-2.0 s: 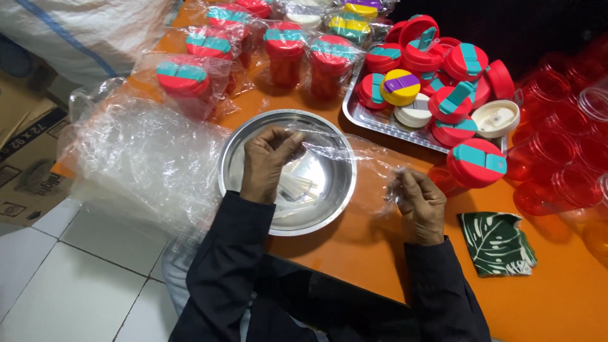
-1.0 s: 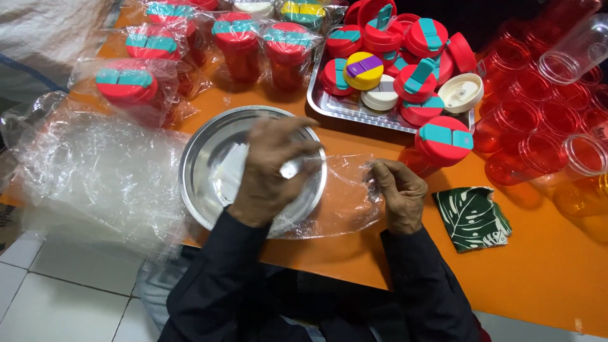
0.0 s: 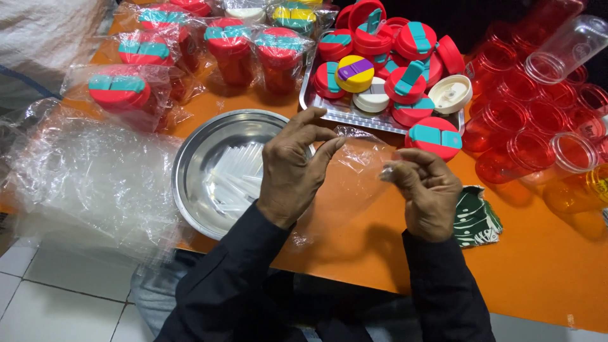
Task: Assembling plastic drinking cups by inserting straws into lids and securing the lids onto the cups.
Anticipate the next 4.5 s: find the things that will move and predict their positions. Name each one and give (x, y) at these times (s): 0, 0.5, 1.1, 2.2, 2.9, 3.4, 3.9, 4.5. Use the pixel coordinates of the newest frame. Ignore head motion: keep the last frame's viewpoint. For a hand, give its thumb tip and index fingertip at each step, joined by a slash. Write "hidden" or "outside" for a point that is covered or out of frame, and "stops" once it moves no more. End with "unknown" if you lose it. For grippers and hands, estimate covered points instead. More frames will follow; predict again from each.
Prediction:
clear plastic bag: (344, 190) (357, 205) (343, 192) (343, 197) (349, 240) (354, 237) (344, 173) (340, 167)
left hand: (342, 138)/(337, 139) (327, 141)/(322, 146) (302, 135)/(298, 141) (319, 159)/(321, 139) (338, 189)/(347, 156) (347, 192)/(352, 181) (286, 131)/(288, 128) (271, 127)/(263, 118)
right hand: (398, 164)/(402, 150) (435, 185)/(388, 156) (349, 219)/(348, 194) (377, 219)/(374, 208) (364, 190)/(358, 177) (364, 171)/(354, 172) (386, 199)/(381, 179) (388, 212)/(384, 207)

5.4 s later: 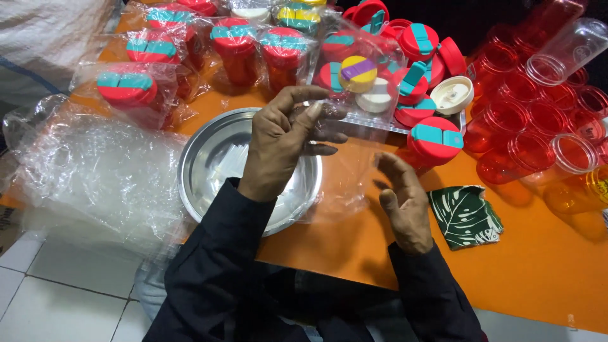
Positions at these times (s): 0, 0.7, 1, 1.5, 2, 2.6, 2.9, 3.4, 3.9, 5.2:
clear plastic bag: (351, 123) (364, 158) (366, 183) (371, 212) (362, 224) (361, 236) (359, 239) (366, 230) (372, 215) (375, 200)
red cup with red and teal lid: (428, 146) (428, 146) (428, 146) (428, 146) (428, 146) (428, 146) (428, 146) (428, 146) (419, 149) (425, 122)
left hand: (319, 105)/(326, 90) (333, 198)/(321, 166) (336, 224)/(331, 188) (335, 257)/(333, 222) (369, 216)/(371, 198) (355, 219)/(364, 206) (354, 215)/(359, 198) (364, 200)/(369, 189) (373, 180)/(376, 178) (401, 174)/(388, 162)
right hand: (384, 194)/(384, 153) (384, 193)/(387, 185) (419, 183)/(395, 175) (422, 181)/(416, 183) (388, 188)/(386, 184) (404, 185)/(415, 181) (378, 216)/(383, 208) (423, 164)/(459, 134) (416, 170)/(415, 117) (408, 114)/(452, 96)

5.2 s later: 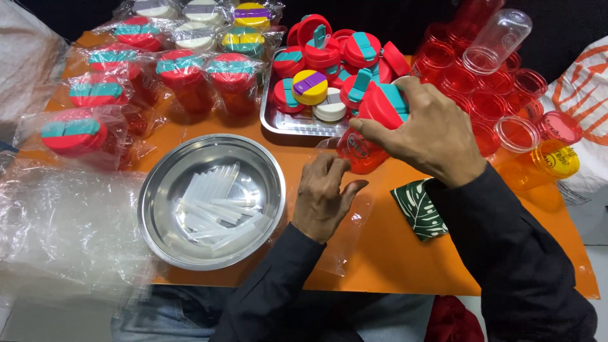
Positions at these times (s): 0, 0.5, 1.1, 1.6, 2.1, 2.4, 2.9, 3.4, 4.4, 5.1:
clear plastic bag: (342, 209) (341, 196) (340, 193) (341, 190) (341, 184) (336, 183) (345, 184) (338, 180) (337, 174) (338, 194)
red cup with red and teal lid: (372, 128) (366, 126) (358, 127) (347, 123) (344, 131) (338, 142) (346, 140) (348, 130) (341, 150) (341, 177)
left hand: (363, 180)/(348, 170) (368, 170)/(318, 120) (365, 170)/(298, 119) (362, 168)/(317, 123) (369, 166)/(328, 117) (363, 164)/(297, 108) (364, 163)/(326, 111) (353, 184)/(328, 125) (360, 190)/(323, 138) (364, 202)/(330, 141)
right hand: (354, 124)/(395, 100) (348, 122)/(382, 77) (340, 124)/(374, 87) (328, 125)/(356, 70) (305, 141)/(362, 100) (308, 168)/(335, 97) (327, 156)/(331, 101) (335, 121)/(344, 81) (327, 153)/(335, 107) (333, 203)/(332, 137)

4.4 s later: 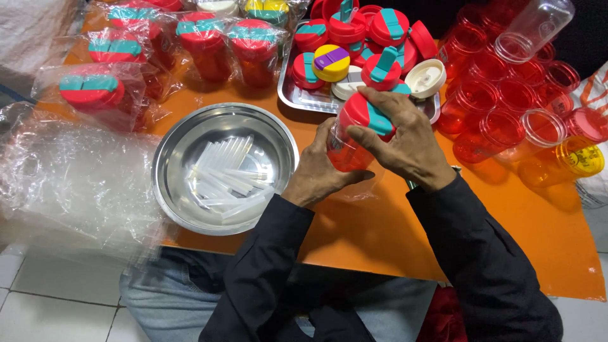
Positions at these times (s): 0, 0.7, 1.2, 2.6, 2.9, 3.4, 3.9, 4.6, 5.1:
clear plastic bag: (353, 157) (353, 177) (354, 180) (352, 179) (353, 177) (351, 180) (352, 179) (355, 174) (351, 168)
red cup with red and teal lid: (361, 131) (357, 161) (357, 166) (352, 166) (356, 165) (356, 167) (355, 167) (356, 166) (352, 171)
left hand: (376, 174)/(342, 119) (378, 187)/(349, 122) (351, 205)/(341, 124) (355, 201)/(347, 115) (362, 206)/(348, 111) (358, 204)/(347, 112) (353, 202)/(343, 111) (357, 200)/(365, 158) (320, 157)/(326, 151)
right hand: (347, 132)/(359, 87) (347, 185)/(351, 119) (349, 183)/(370, 127) (366, 183)/(346, 136) (371, 183)/(355, 128) (363, 182)/(355, 132) (389, 162)/(385, 127) (389, 157)/(388, 165) (392, 146)/(387, 151)

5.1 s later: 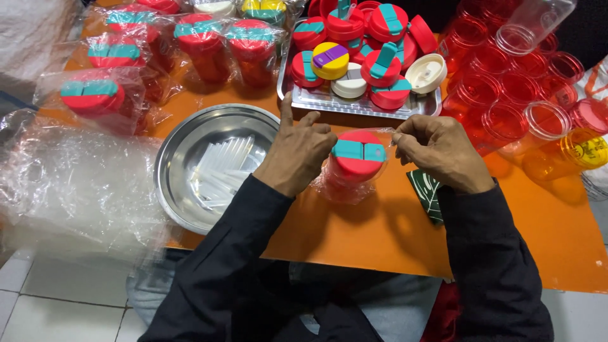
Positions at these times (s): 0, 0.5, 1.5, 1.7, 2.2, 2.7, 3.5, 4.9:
clear plastic bag: (351, 163) (354, 158) (355, 150) (357, 147) (359, 153) (357, 148) (359, 151) (357, 156)
left hand: (321, 153)/(327, 147) (324, 132)/(337, 130) (314, 127)/(321, 138) (319, 129)/(330, 129) (347, 142)/(344, 125) (328, 109)/(327, 110) (355, 204)/(338, 99) (349, 172)/(347, 137)
right hand: (393, 140)/(388, 145) (407, 125)/(406, 137) (420, 125)/(399, 122) (433, 111)/(420, 108) (414, 111)/(417, 99) (420, 101)/(417, 100) (370, 211)/(395, 109) (370, 186)/(374, 123)

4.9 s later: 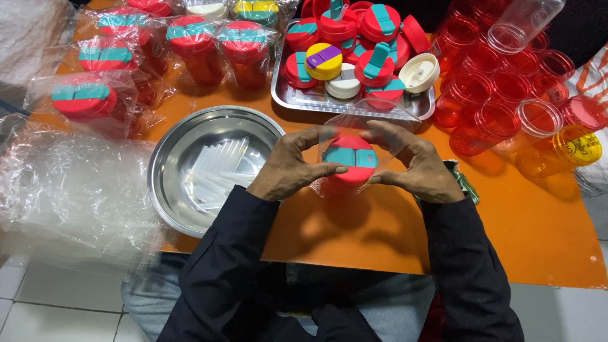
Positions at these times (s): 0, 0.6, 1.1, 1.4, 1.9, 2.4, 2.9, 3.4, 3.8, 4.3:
left hand: (344, 171)/(342, 135) (342, 154)/(340, 134) (333, 141)/(332, 139) (322, 146)/(326, 146) (332, 144)/(322, 148) (335, 164)/(319, 142) (332, 174)/(314, 138) (331, 176)/(316, 129) (332, 174)/(320, 129) (329, 174)/(315, 127)
right hand: (366, 184)/(369, 121) (373, 170)/(371, 129) (376, 155)/(377, 143) (385, 158)/(382, 141) (385, 168)/(379, 157) (473, 151)/(404, 151) (374, 174)/(375, 173) (370, 179)/(372, 176) (370, 179)/(368, 175) (390, 176)/(414, 121)

